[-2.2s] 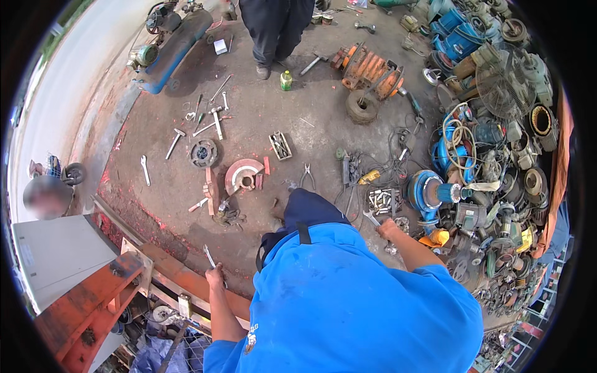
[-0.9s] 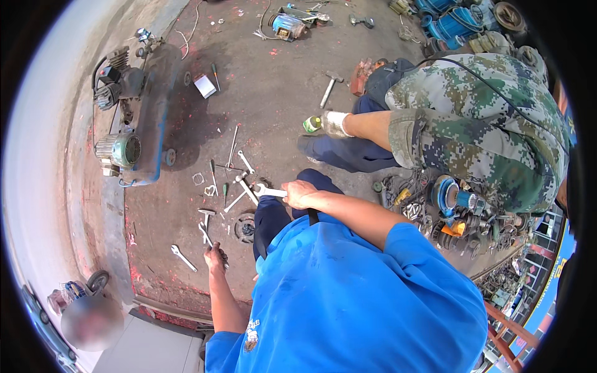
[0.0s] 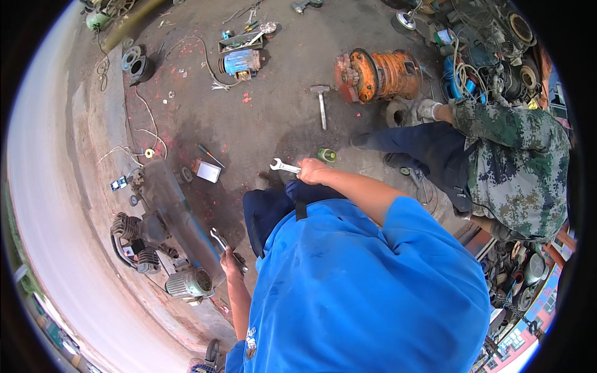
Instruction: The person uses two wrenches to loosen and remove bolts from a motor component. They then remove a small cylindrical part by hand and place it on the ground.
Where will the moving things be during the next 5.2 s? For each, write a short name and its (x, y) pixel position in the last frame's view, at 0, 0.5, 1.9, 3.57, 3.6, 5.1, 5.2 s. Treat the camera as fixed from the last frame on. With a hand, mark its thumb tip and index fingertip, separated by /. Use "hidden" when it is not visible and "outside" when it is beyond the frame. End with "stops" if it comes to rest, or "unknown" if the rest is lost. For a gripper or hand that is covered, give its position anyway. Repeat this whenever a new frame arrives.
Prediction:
large silver open-end wrench: (293, 170) (323, 163) (279, 134) (306, 109) (310, 106) (308, 86) (322, 75)
smaller open-end wrench: (225, 246) (170, 188) (167, 93) (177, 81) (179, 79) (200, 81) (198, 86)
left hand: (228, 248)/(235, 249) (174, 189)/(177, 196) (168, 99)/(167, 104) (178, 87)/(175, 90) (179, 84)/(177, 88) (202, 84)/(199, 88) (200, 89)/(197, 92)
right hand: (300, 173)/(300, 171) (322, 171)/(328, 172) (273, 138)/(282, 144) (304, 111)/(308, 115) (308, 109)/(311, 113) (304, 82)/(310, 88) (317, 75)/(324, 80)

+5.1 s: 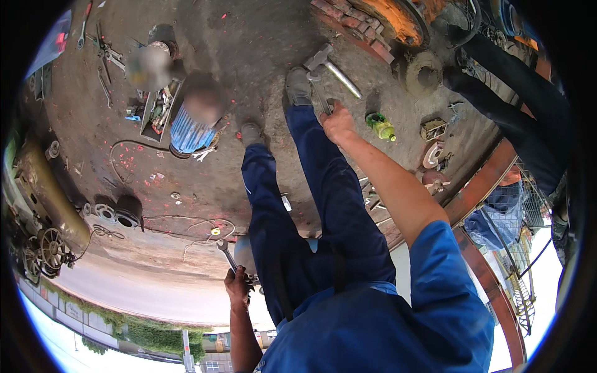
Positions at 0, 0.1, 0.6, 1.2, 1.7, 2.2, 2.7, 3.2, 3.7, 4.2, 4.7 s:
large silver open-end wrench: (329, 109) (332, 65) (336, 27) (323, 17) (330, 23) (300, 103) (256, 284) (243, 298) (222, 305) (216, 292) (230, 281)
smaller open-end wrench: (232, 263) (234, 263) (252, 245) (255, 228) (249, 229) (243, 238) (227, 293) (264, 307) (280, 302) (258, 291) (260, 286)
left hand: (240, 267)/(244, 271) (243, 266)/(246, 271) (260, 251)/(265, 253) (262, 231)/(266, 234) (255, 232)/(259, 234) (250, 238)/(254, 240) (234, 298)/(240, 292) (263, 309)/(266, 308) (275, 302)/(277, 299) (252, 289)/(253, 287) (256, 283)/(257, 281)
right hand: (321, 113)/(331, 105) (327, 79)/(340, 72) (330, 38)/(347, 35) (329, 31)/(335, 15) (332, 37)/(337, 35) (311, 119)/(313, 102) (269, 283)/(253, 286) (245, 304)/(239, 302) (223, 309)/(221, 306) (215, 294)/(212, 292) (228, 282)/(228, 279)

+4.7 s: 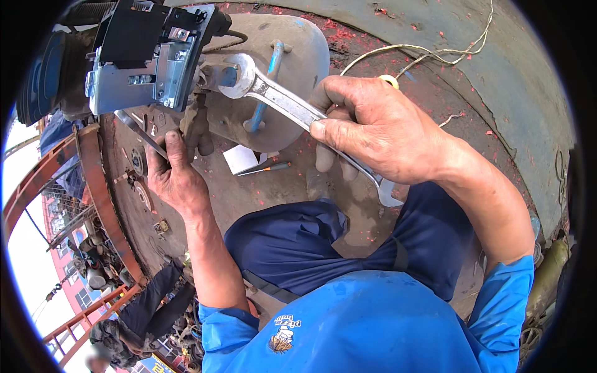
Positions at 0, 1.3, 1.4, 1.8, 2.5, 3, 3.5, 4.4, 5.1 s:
large silver open-end wrench: (308, 118) (255, 133) (248, 143) (312, 238) (315, 154) (254, 140) (236, 148) (270, 140) (206, 162)
smaller open-end wrench: (151, 142) (140, 139) (140, 139) (138, 138) (141, 143) (142, 141) (140, 141) (129, 210) (134, 273)
black and silver pressure switch: (149, 58) (149, 58) (149, 58) (149, 58) (149, 58) (149, 58) (144, 66) (166, 101) (224, 61)
left hand: (172, 132)/(179, 133) (160, 123)/(166, 119) (161, 123)/(166, 119) (162, 130)/(169, 129) (161, 128)/(171, 121) (161, 125)/(173, 117) (159, 127)/(169, 123) (131, 189)/(140, 188) (130, 256)/(142, 244)
right hand: (320, 128)/(323, 124) (263, 158)/(269, 144) (251, 178)/(265, 157) (343, 226)/(342, 212) (337, 176)/(322, 174) (270, 156)/(274, 157) (244, 168)/(257, 165) (266, 156)/(270, 164) (189, 178)/(194, 168)

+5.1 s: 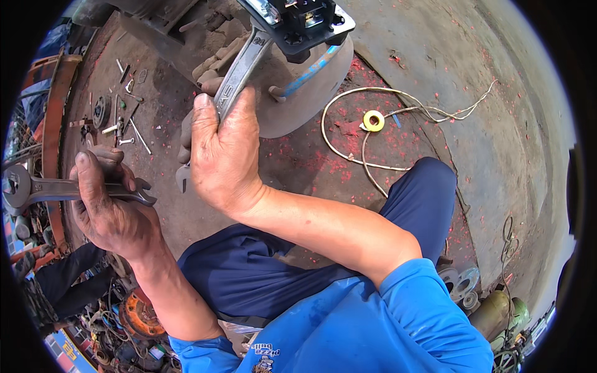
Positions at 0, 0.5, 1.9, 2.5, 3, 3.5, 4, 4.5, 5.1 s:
large silver open-end wrench: (229, 91) (243, 115) (355, 79) (297, 104) (249, 105) (271, 107) (390, 85) (376, 60) (352, 24)
smaller open-end wrench: (75, 190) (87, 151) (75, 190) (89, 150) (90, 157) (90, 150) (122, 124) (120, 136) (156, 110)
black and silver pressure switch: (298, 19) (286, 19) outside (288, 11) (265, 8) outside outside outside outside
left hand: (81, 163)/(103, 155) (107, 123)/(123, 123) (87, 164)/(103, 158) (102, 134)/(116, 153) (101, 140)/(114, 154) (103, 126)/(118, 132) (140, 99)/(150, 114) (141, 112)/(149, 125) (181, 104)/(185, 125)
right hand: (204, 99)/(210, 94) (230, 140)/(231, 131) (352, 89)/(347, 87) (286, 106)/(281, 105) (229, 103)/(235, 96) (261, 130)/(263, 133) (383, 79)/(359, 90) (367, 54)/(350, 68) (373, 41)/(357, 32)

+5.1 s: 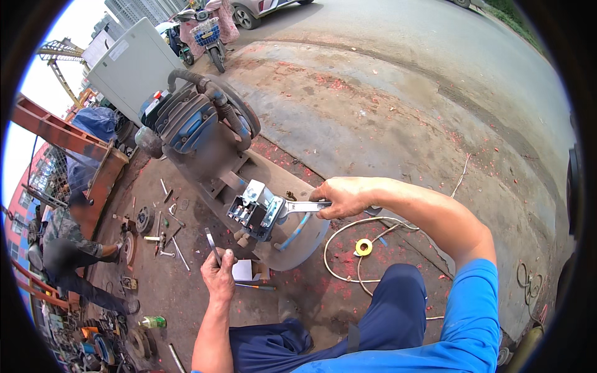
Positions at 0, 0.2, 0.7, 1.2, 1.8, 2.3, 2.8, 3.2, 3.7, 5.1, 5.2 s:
large silver open-end wrench: (312, 206) (311, 207) (313, 236) (272, 246) (294, 259) (317, 245) (305, 242) (304, 249) (271, 259) (328, 241) (330, 237)
smaller open-end wrench: (215, 252) (215, 253) (213, 249) (193, 257) (215, 230) (223, 240) (234, 230) (234, 233) (233, 233) (232, 247) (233, 249)
black and silver pressure switch: (256, 209) (260, 211) (258, 208) (267, 194) (258, 193) (258, 193) (262, 194) (264, 197) (273, 193) (279, 202) (279, 202)
left hand: (229, 251)/(231, 262) (228, 252)/(231, 263) (224, 250)/(227, 260) (206, 253)/(211, 262) (227, 232)/(228, 237) (234, 232)/(236, 234) (244, 238)/(240, 230) (249, 240)/(244, 232) (250, 240)/(246, 232) (238, 236)/(237, 237) (238, 237)/(239, 237)
right hand: (322, 216)/(319, 208) (317, 214)/(317, 205) (308, 238)/(311, 242) (260, 247)/(262, 245) (288, 266)/(287, 263) (306, 243)/(301, 244) (297, 241)/(296, 250) (299, 258)/(301, 261) (259, 265)/(261, 258) (323, 245)/(316, 246) (321, 242)/(316, 245)

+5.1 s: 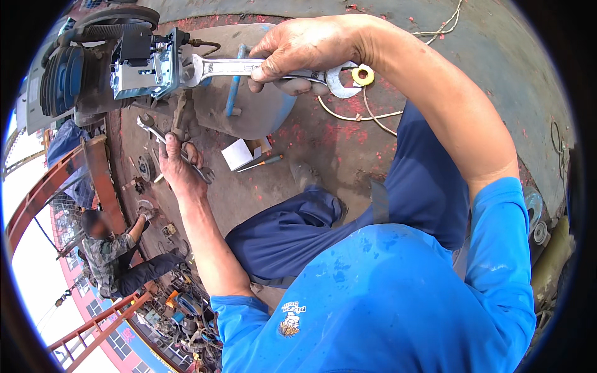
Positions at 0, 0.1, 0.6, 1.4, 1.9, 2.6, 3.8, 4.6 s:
large silver open-end wrench: (266, 71) (264, 64) (247, 88) (207, 125) (240, 116) (244, 94) (242, 105) (213, 121)
smaller open-end wrench: (173, 148) (175, 149) (173, 152) (169, 132) (175, 144) (176, 151) (170, 145) (166, 140)
black and silver pressure switch: (147, 63) (147, 63) (141, 74) (171, 50) (157, 63) (153, 70) (160, 78) (148, 84)
left hand: (168, 133)/(177, 131) (168, 134)/(178, 131) (176, 136)/(182, 133) (183, 126)/(184, 122) (169, 132)/(180, 126) (166, 135)/(177, 126) (170, 132)/(178, 131) (165, 131)/(174, 121)
right hand: (253, 81)/(255, 86) (248, 76)/(253, 86) (240, 100)/(246, 109) (197, 135)/(203, 137) (228, 127)/(240, 138) (222, 102)/(237, 114) (227, 108)/(235, 117) (203, 126)/(215, 130)

